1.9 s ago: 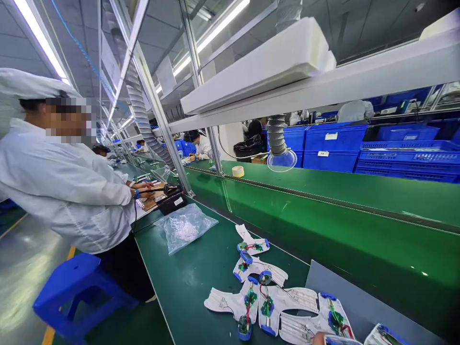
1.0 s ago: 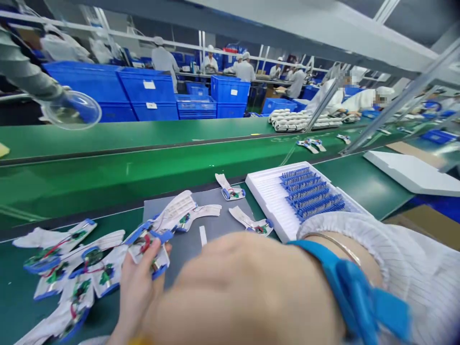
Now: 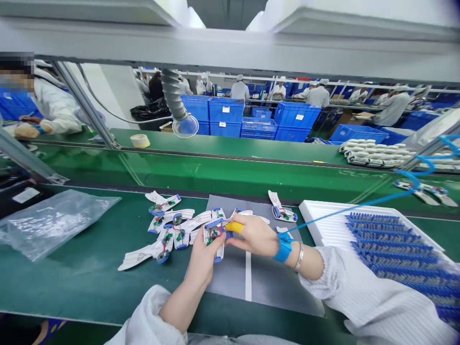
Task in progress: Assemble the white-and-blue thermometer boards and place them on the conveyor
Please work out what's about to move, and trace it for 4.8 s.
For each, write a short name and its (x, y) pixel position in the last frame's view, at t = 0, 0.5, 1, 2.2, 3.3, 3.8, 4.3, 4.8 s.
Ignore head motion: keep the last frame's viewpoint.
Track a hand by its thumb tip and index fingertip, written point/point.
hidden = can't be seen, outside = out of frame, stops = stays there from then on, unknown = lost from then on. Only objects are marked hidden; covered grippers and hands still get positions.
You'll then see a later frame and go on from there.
white-and-blue thermometer shell with board: (215, 234) (213, 230) (213, 227) (218, 234) (324, 187) stops
white-and-blue thermometer shell with board: (242, 214) (242, 214) (242, 214) (242, 214) (254, 216) (260, 227) (268, 245) (272, 245)
small blue display module: hidden hidden hidden hidden hidden (379, 315) (274, 263) (275, 263)
left hand: (225, 232)/(217, 221) (223, 230)/(215, 222) (222, 231)/(215, 219) (227, 238)/(220, 226) (249, 218)/(245, 204) unknown
right hand: (226, 242)/(225, 231) (233, 234)/(230, 221) (232, 225)/(225, 208) (234, 230)/(230, 230) (390, 281)/(384, 281) (382, 312)/(376, 307) (276, 260)/(272, 260) (276, 254)/(270, 256)

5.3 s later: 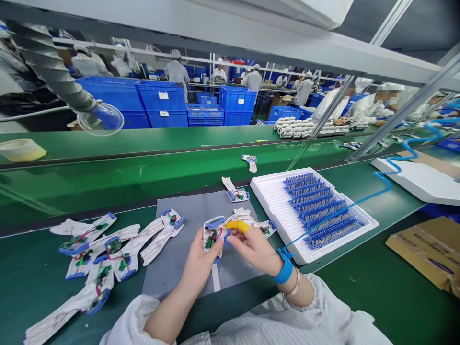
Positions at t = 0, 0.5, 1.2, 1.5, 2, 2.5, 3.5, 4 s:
white-and-blue thermometer shell with board: (219, 230) (212, 230) (203, 239) (190, 243) (190, 195) (250, 160) stops
white-and-blue thermometer shell with board: (264, 228) (264, 228) (264, 228) (264, 228) (264, 228) (264, 228) (211, 243) (220, 241)
small blue display module: (227, 237) (224, 234) (220, 235) (214, 239) hidden hidden hidden hidden
small blue display module: hidden hidden hidden hidden hidden hidden (313, 244) (251, 253)
left hand: (222, 236)/(218, 223) (217, 233)/(213, 222) (215, 238)/(212, 228) (212, 240)/(201, 227) (180, 219)/(170, 207) (188, 241)/(187, 228) (213, 247)/(206, 236) (226, 253)/(212, 227)
right hand: (226, 239)/(223, 235) (222, 242)/(219, 223) (220, 245)/(221, 235) (211, 250)/(212, 236) (212, 185)/(216, 193) (236, 207)/(243, 206) (307, 235)/(306, 232) (257, 244)/(252, 247)

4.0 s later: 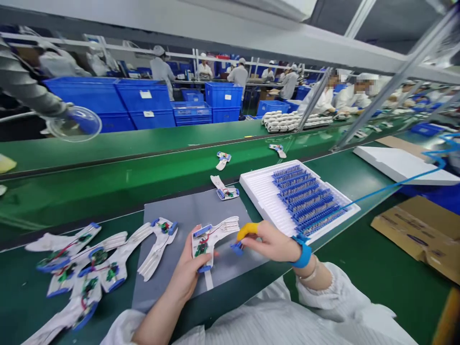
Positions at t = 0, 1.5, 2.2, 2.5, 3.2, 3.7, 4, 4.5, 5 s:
white-and-blue thermometer shell with board: (210, 240) (175, 250) (209, 165) stops
white-and-blue thermometer shell with board: (224, 190) (224, 190) (223, 191) (217, 214) (205, 250) (210, 256) (203, 246) (195, 246) (194, 249)
small blue display module: (237, 248) (195, 246) hidden hidden hidden hidden hidden hidden hidden
small blue display module: hidden hidden hidden hidden (296, 232) (220, 268) (212, 255) (200, 245) (201, 248)
left hand: (213, 251)/(200, 227) (192, 246)/(184, 236) (165, 250)/(168, 244) (208, 246)/(200, 234) (206, 256)/(198, 236) (214, 264)/(196, 234) (204, 256)/(187, 231) (198, 254)/(183, 232) (198, 251)/(183, 234)
right hand: (243, 240)/(239, 242) (196, 252)/(199, 243) (203, 183)/(206, 180) (213, 236)/(218, 224) (293, 227)/(292, 230) (217, 258)/(215, 261) (212, 265)/(212, 247) (207, 250)/(197, 239) (205, 252)/(203, 244)

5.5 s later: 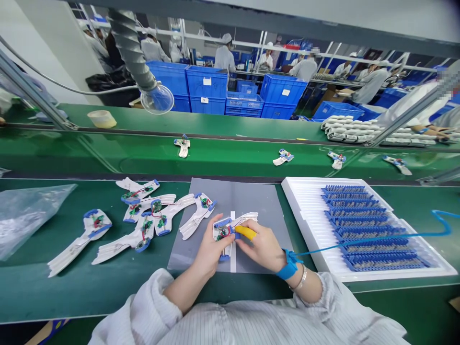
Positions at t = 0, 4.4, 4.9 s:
white-and-blue thermometer shell with board: (228, 231) (217, 256) (208, 268)
small blue display module: (235, 233) (227, 248) (219, 246)
left hand: (235, 234)/(223, 215) (224, 230)/(237, 239) (216, 245)/(225, 234)
right hand: (239, 239)/(234, 231) (223, 235)/(231, 240) (226, 239)/(219, 233)

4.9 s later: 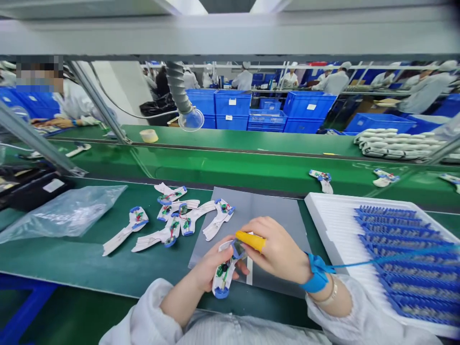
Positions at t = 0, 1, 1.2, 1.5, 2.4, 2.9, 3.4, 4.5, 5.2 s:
white-and-blue thermometer shell with board: (226, 268) (223, 272) (224, 273) (225, 274) (234, 252) (245, 251) (238, 250) hidden (229, 232)
small blue display module: (238, 249) (235, 255) (237, 255) (238, 256) (236, 259) (230, 250) hidden hidden hidden
left hand: (235, 247)/(243, 241) (234, 255)/(246, 241) (235, 257)/(245, 244) (239, 258)/(247, 246) (251, 276)/(241, 242) (245, 251)/(237, 235) (225, 239)/(223, 232) unknown
right hand: (245, 243)/(238, 237) (244, 267)/(239, 253) (245, 262)/(241, 251) (243, 249)/(243, 250) (239, 255)/(238, 258) (275, 253)/(270, 245) (372, 237)/(371, 240) unknown

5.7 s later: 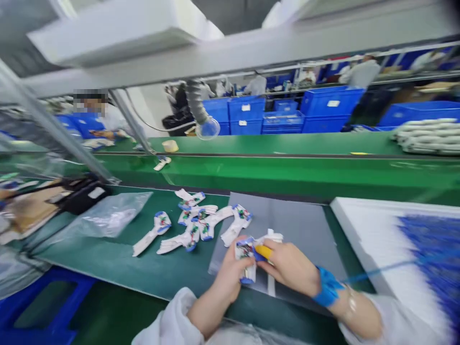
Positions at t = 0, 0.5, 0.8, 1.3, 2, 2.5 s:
white-and-blue thermometer shell with board: (249, 255) (250, 258) (248, 256) (271, 196) (298, 183) (298, 183)
white-and-blue thermometer shell with board: (237, 222) (237, 222) (237, 222) (237, 222) (244, 259) (250, 275)
left hand: (256, 263)/(247, 240) (254, 258)/(246, 241) (254, 256)/(242, 240) (243, 246)/(239, 234) (239, 246)/(245, 237) (256, 268)/(265, 254)
right hand: (261, 263)/(259, 259) (257, 269)/(258, 258) (258, 263)/(258, 238) (284, 204)/(279, 204) (255, 267)/(242, 252) (269, 271)/(258, 257)

